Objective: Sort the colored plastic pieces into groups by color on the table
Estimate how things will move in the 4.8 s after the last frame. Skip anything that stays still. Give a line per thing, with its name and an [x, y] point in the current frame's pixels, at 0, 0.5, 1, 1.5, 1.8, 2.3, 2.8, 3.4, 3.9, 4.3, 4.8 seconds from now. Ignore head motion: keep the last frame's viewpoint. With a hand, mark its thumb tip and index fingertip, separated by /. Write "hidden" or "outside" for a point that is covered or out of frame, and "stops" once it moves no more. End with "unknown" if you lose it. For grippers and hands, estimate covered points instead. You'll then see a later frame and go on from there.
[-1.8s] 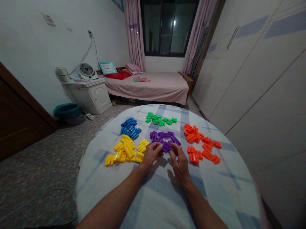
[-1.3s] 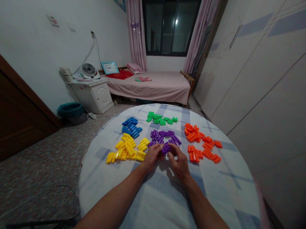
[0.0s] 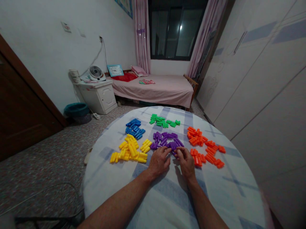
joined purple plastic pieces: [157, 137] [157, 137] [157, 137] [158, 136] [157, 127] [168, 147] [170, 147] [167, 146] [160, 146] [161, 148] [165, 151]
left hand: [170, 158]/[173, 150] [157, 149]/[157, 147] [157, 140]/[161, 134] [156, 135]/[158, 136] [158, 130]/[158, 129] [169, 150]/[170, 147] [166, 152]/[168, 147] [166, 149]/[169, 147] [161, 147]/[166, 147] [162, 149]/[166, 150] [166, 151]/[169, 151]
right hand: [178, 150]/[176, 149] [181, 153]/[181, 150] [180, 153]/[179, 148] [181, 154]/[178, 149] [181, 153]/[179, 148] [175, 152]/[173, 147] [174, 152]/[175, 148] [173, 153]/[173, 149] [174, 152]/[172, 149] [173, 153]/[170, 149] [169, 156]/[169, 148]

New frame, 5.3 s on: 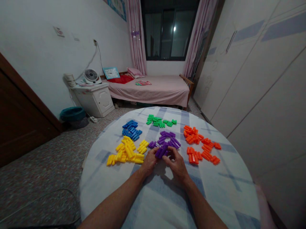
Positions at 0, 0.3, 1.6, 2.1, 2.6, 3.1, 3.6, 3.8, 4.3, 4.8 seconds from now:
left hand: [166, 154]/[166, 152] [162, 150]/[162, 148] [157, 145]/[158, 148] [155, 144]/[157, 147] [160, 148]/[160, 145] [161, 150]/[161, 144] [163, 152]/[162, 145] [164, 153]/[162, 146] [163, 151]/[161, 146] [163, 150]/[161, 146]
right hand: [164, 156]/[165, 149] [165, 154]/[168, 148] [162, 157]/[160, 153] [164, 156]/[162, 152] [166, 154]/[164, 152] [167, 153]/[165, 151] stops

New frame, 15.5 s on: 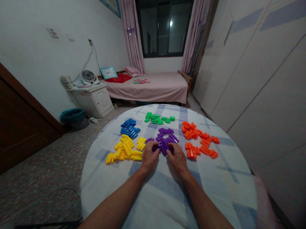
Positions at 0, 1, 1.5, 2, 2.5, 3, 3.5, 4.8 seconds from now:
pile of purple plastic pieces: [167, 135] [165, 136] [165, 137] [162, 141] [162, 141] [165, 144] [166, 149] [166, 148]
pile of yellow plastic pieces: [126, 149] [126, 149] [126, 149] [126, 149] [130, 149] [153, 149] stops
pile of orange plastic pieces: [199, 141] [199, 141] [199, 141] [199, 141] [198, 139] [189, 136] [187, 140] [178, 144]
pile of blue plastic pieces: [130, 128] [130, 128] [130, 128] [130, 128] [130, 128] [130, 128] [131, 129] [144, 140]
left hand: [158, 150]/[160, 145] [161, 148]/[160, 140] [160, 148]/[159, 141] [155, 145]/[154, 138] [118, 149]/[121, 145] [144, 140]/[145, 134] [123, 125]/[124, 124] [145, 116]/[147, 114]
right hand: [169, 150]/[167, 145] [168, 150]/[169, 141] [170, 149]/[170, 139] [197, 140]/[199, 133] [210, 148]/[211, 144] [174, 142]/[173, 137] [215, 135]/[213, 133] [185, 116]/[183, 114]

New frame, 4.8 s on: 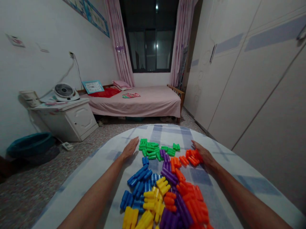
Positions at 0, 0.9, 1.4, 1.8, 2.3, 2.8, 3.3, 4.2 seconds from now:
pile of purple plastic pieces: [173, 197] [172, 198] [172, 203] [166, 206] outside outside outside [179, 221]
pile of yellow plastic pieces: [151, 207] [151, 210] [141, 211] [140, 212] outside outside outside [146, 228]
pile of orange plastic pieces: [189, 188] [188, 194] [187, 193] [184, 191] [189, 205] outside [192, 216] [187, 196]
pile of blue plastic pieces: [139, 188] [137, 192] [131, 191] [131, 191] [130, 198] [123, 206] [134, 196] [137, 173]
pile of green plastic pieces: [156, 150] [160, 160] [157, 182] [153, 183] [154, 190] outside [152, 223] [153, 196]
left hand: [138, 146]/[140, 141] [160, 143]/[169, 147] [160, 150]/[169, 151] [160, 142]/[162, 147] [146, 164]/[152, 160] [157, 202]/[167, 205] outside/[127, 222] [127, 187]/[131, 175]
right hand: [194, 144]/[189, 140] [170, 146]/[161, 146] [173, 148]/[161, 157] [177, 140]/[171, 144] [174, 162]/[167, 158] [178, 199]/[171, 202] outside [199, 193]/[194, 179]

